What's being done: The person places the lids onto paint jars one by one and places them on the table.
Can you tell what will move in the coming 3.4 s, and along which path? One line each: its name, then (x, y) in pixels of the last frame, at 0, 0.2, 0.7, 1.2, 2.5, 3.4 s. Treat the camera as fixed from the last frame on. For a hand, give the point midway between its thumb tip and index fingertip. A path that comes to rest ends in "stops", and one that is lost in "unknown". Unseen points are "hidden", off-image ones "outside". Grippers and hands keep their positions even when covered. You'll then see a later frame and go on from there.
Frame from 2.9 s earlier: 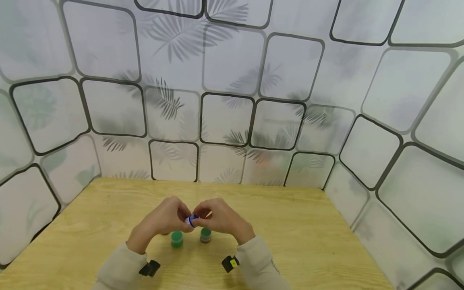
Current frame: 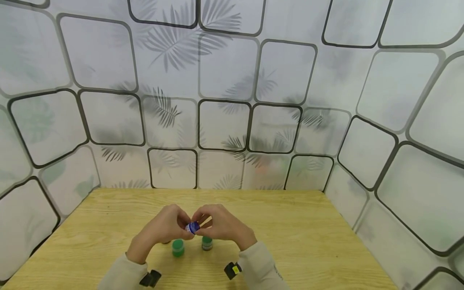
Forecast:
right hand: (193, 228) (193, 227) (193, 227) (193, 227) (193, 227) (202, 216)

